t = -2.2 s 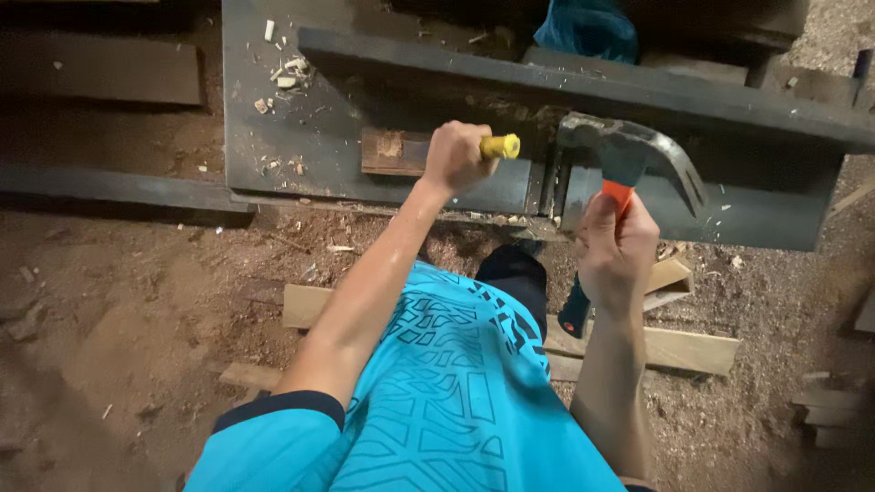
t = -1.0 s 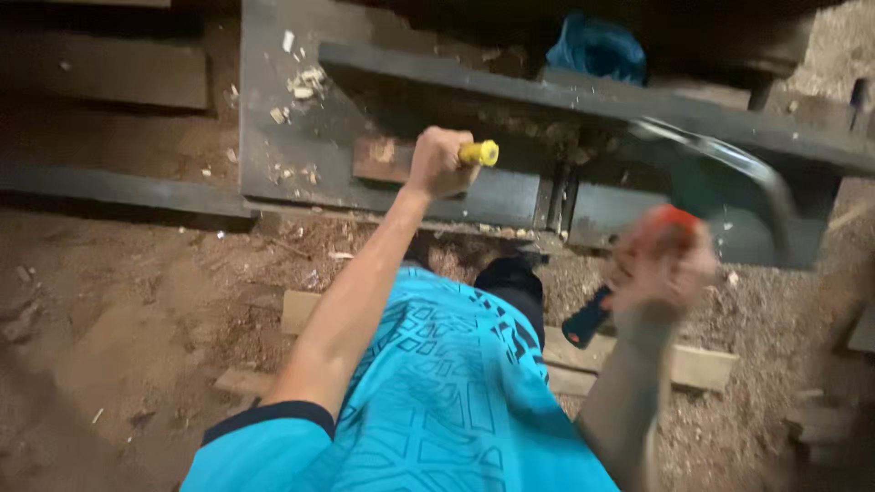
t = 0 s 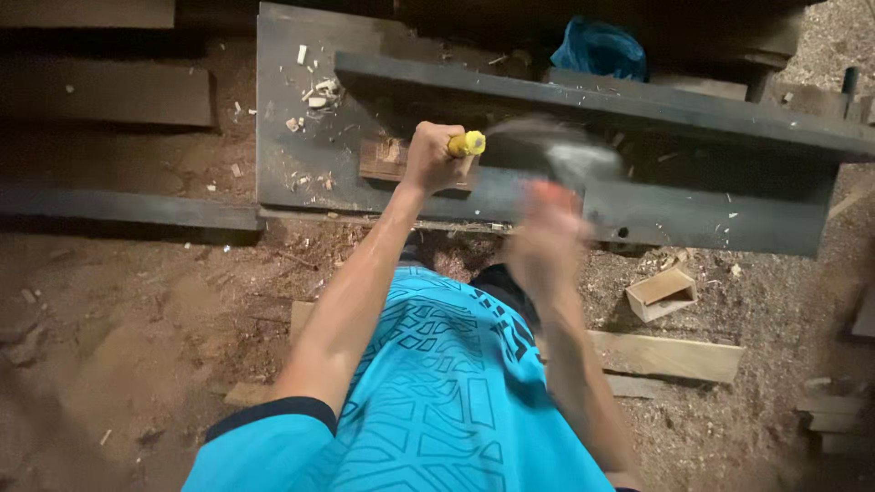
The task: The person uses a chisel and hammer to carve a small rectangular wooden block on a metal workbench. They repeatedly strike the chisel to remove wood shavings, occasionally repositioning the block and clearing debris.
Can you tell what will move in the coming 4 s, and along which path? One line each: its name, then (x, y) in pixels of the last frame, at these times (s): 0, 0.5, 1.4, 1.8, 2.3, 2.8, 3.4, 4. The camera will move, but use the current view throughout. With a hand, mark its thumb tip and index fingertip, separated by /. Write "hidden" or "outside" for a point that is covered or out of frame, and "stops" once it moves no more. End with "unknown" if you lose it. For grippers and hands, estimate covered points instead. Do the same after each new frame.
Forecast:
yellow-handled chisel: (458, 145) (446, 138) (446, 140) (442, 144) (431, 136) stops
claw hammer with orange and black handle: (551, 200) (510, 183) (551, 182) (626, 198) (582, 191) (526, 166) (504, 171) (554, 159)
left hand: (475, 147)/(458, 153) (463, 138)/(451, 144) (464, 142)/(449, 148) (461, 138)/(445, 147) (452, 129)/(435, 142) (450, 129)/(432, 138) (445, 135)/(433, 139) (444, 136)/(427, 145)
right hand: (549, 186)/(536, 202) (525, 186)/(518, 180) (556, 162)/(536, 174) (604, 187)/(585, 194) (588, 173)/(568, 180) (528, 162)/(515, 173) (508, 171)/(502, 165) (541, 163)/(527, 180)

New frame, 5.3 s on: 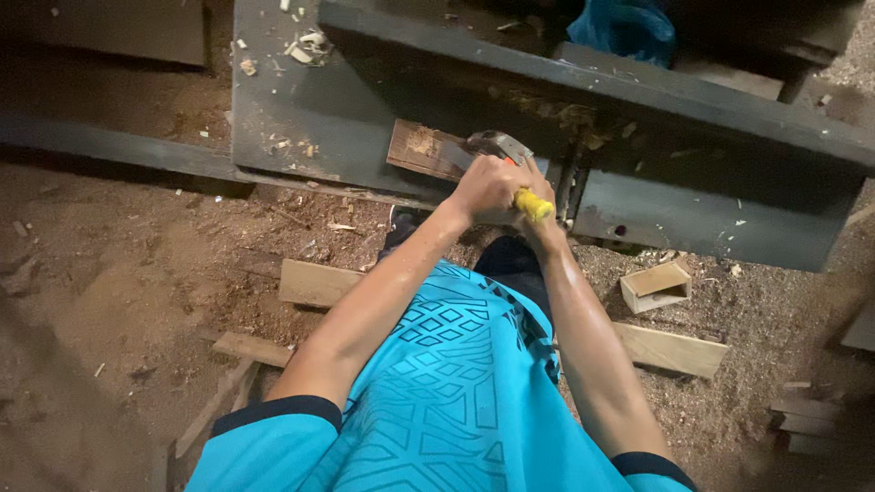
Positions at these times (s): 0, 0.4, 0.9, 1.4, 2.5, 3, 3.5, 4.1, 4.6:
yellow-handled chisel: (522, 201) (528, 189) (532, 178) (530, 169) (516, 150) (517, 171) (486, 145) (479, 150) (471, 138)
claw hammer with orange and black handle: (511, 163) (515, 161) (524, 177) (534, 193) (604, 195) (684, 247) (626, 220) (722, 246) (557, 194)
small rectangular wooden block: (444, 156) (466, 163) (501, 177) (518, 203) stops
left hand: (527, 206)/(528, 191) (532, 193)/(533, 183) (536, 178)/(533, 176) (540, 167)/(526, 169) (526, 161)/(507, 164) (525, 164)/(509, 169) (511, 142)/(495, 151) (491, 142)/(475, 156) (490, 137)/(470, 145)
right hand: (499, 198)/(512, 160) (506, 195)/(511, 175) (499, 199)/(510, 182) (522, 193)/(527, 181) (607, 213)/(596, 215) (683, 245)/(650, 258) (635, 231)/(624, 216) (659, 229)/(644, 238) (580, 193)/(566, 182)

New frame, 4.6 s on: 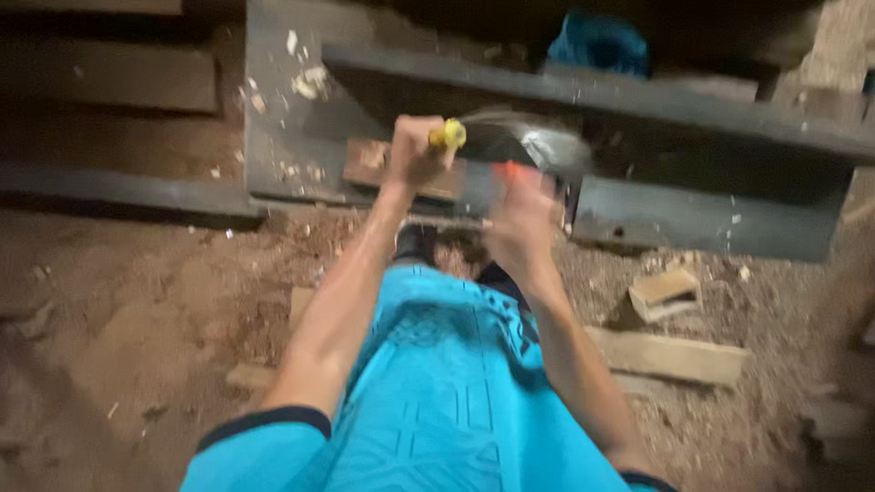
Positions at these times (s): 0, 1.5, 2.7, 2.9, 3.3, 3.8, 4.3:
yellow-handled chisel: (439, 137) (422, 130) (420, 142) (424, 136) (429, 145) (421, 182) (403, 158)
claw hammer with orange and black handle: (514, 176) (631, 168) (588, 177) (590, 184) (574, 157) (415, 144) (487, 163)
small rectangular wooden block: (398, 168) (398, 168) (398, 168) (398, 168) (398, 168) (333, 130) (431, 162)
left hand: (458, 135)/(438, 144) (442, 128)/(430, 142) (436, 130)/(421, 148) (431, 133)/(419, 141) (434, 142)/(424, 143) (430, 182)/(424, 176) (431, 160)/(409, 156)
right hand: (536, 172)/(522, 164) (593, 174)/(568, 190) (572, 181)/(553, 186) (521, 167)/(513, 170) (555, 157)/(550, 172) (405, 152)/(411, 124) (467, 195)/(486, 148)

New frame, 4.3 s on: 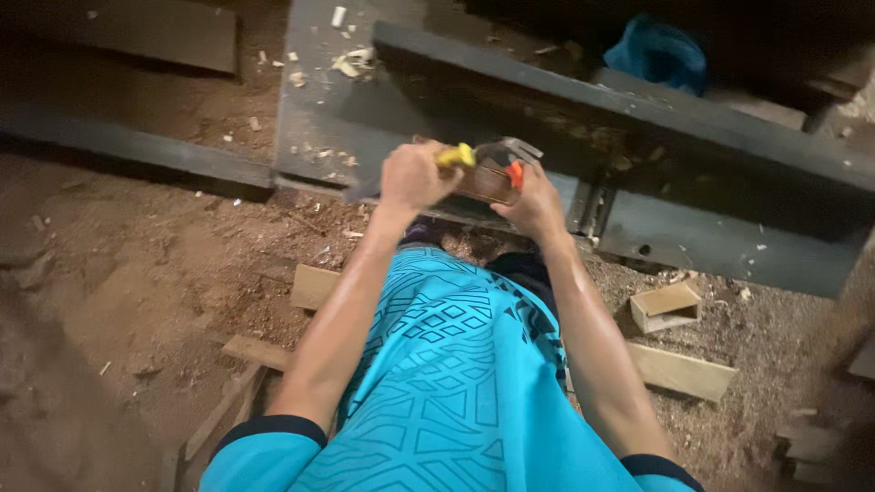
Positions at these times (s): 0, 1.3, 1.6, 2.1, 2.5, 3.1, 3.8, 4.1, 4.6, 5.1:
yellow-handled chisel: (435, 164) (448, 172) (451, 160) (457, 156) (460, 155) (461, 159) (495, 190) (508, 209) (509, 213) (471, 175)
claw hammer with orange and black handle: (515, 176) (537, 195) (535, 197) (537, 195) (541, 191) (543, 197) (577, 190) stops
small rectangular wooden block: (472, 178) (498, 196) (493, 189) (495, 188) (497, 184) (493, 193) stops
left hand: (463, 170)/(440, 163) (473, 187)/(444, 166) (477, 176)/(445, 161) (477, 174)/(457, 156) (473, 169)/(461, 145) (484, 162)/(469, 164) (543, 201)/(547, 193) (555, 223)/(558, 215) (552, 238)/(555, 238) (508, 186)/(509, 183)
right hand: (492, 206)/(517, 161) (518, 226)/(541, 185) (523, 218)/(542, 195) (527, 213)/(543, 194) (531, 213)/(548, 188) (526, 205)/(539, 190) (561, 221)/(567, 204) (570, 231)/(580, 219) (569, 248)/(565, 244) (582, 206)/(586, 199)

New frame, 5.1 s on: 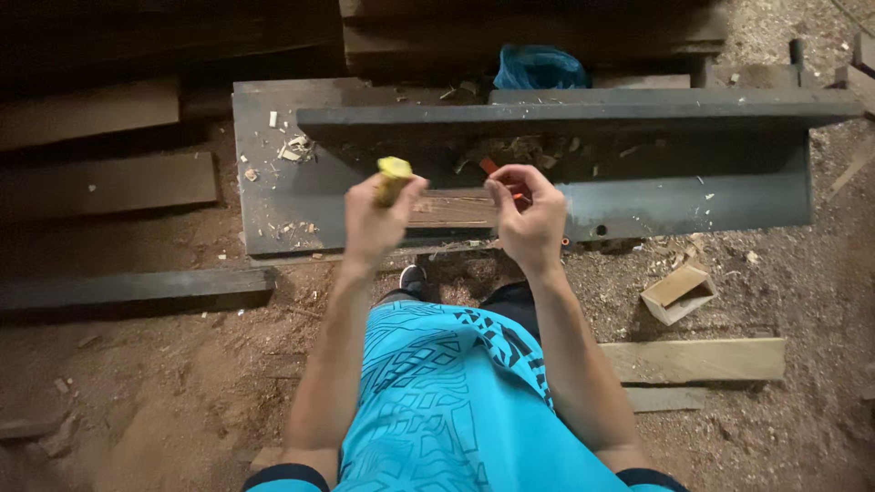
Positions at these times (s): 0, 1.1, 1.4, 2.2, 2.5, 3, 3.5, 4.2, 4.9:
yellow-handled chisel: (390, 184) (429, 205) (408, 199) (390, 182) (398, 176) (384, 190) (384, 187) (422, 194) (411, 171)
claw hammer with orange and black handle: (514, 191) (514, 191) (514, 191) (515, 200) (496, 208) (490, 209) (487, 213) (491, 212) (538, 203)
left hand: (424, 185)/(425, 183) (449, 207)/(450, 196) (426, 198)/(419, 194) (410, 156)/(417, 182) (412, 153)/(419, 176) (404, 173)/(399, 192) (399, 166)/(397, 188) (447, 181)/(437, 202) (438, 164)/(431, 187)
right hand: (488, 181)/(489, 174) (469, 214)/(469, 208) (493, 204)/(497, 189) (508, 207)/(520, 203) (493, 210)/(491, 226) (489, 210)/(491, 217) (487, 215)/(494, 218) (493, 214)/(496, 224) (527, 215)/(524, 202)

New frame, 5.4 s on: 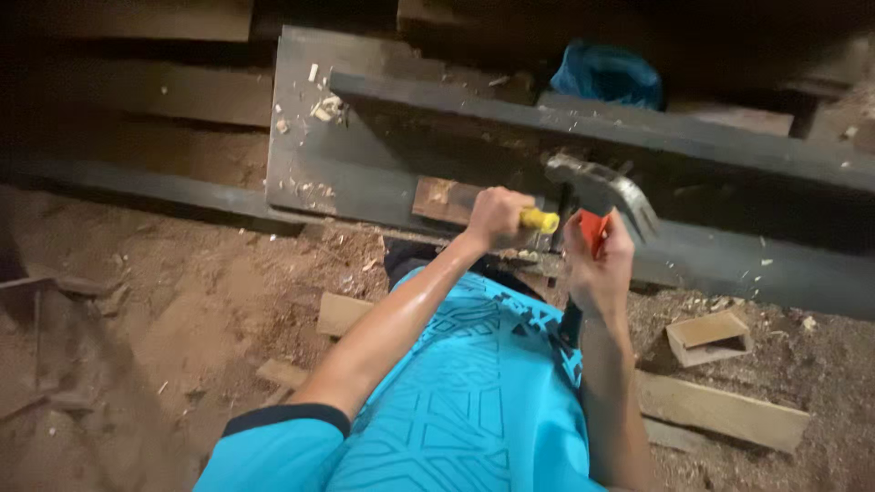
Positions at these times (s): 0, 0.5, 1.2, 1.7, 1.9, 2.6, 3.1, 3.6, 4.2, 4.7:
yellow-handled chisel: (529, 219) (524, 223) (522, 225) (502, 209) (491, 200) (498, 195) (499, 191) (497, 195) stops
claw hammer with orange and black handle: (591, 232) (592, 253) (594, 252) (579, 252) (630, 256) (646, 245) (575, 226) (586, 233) (587, 247) (646, 269)
left hand: (531, 228)/(524, 218) (535, 225)/(524, 224) (531, 226)/(520, 227) (516, 213)/(501, 213) (513, 204)/(495, 206) (515, 198)/(500, 196) stops
right hand: (561, 230)/(572, 221) (571, 239)/(572, 241) (574, 239)/(572, 240) (571, 244)/(561, 245) (625, 260)/(625, 245) (632, 237)/(622, 245) (578, 227)/(576, 245) (578, 223)/(579, 232) (568, 239)/(564, 254) (610, 236)/(600, 246)

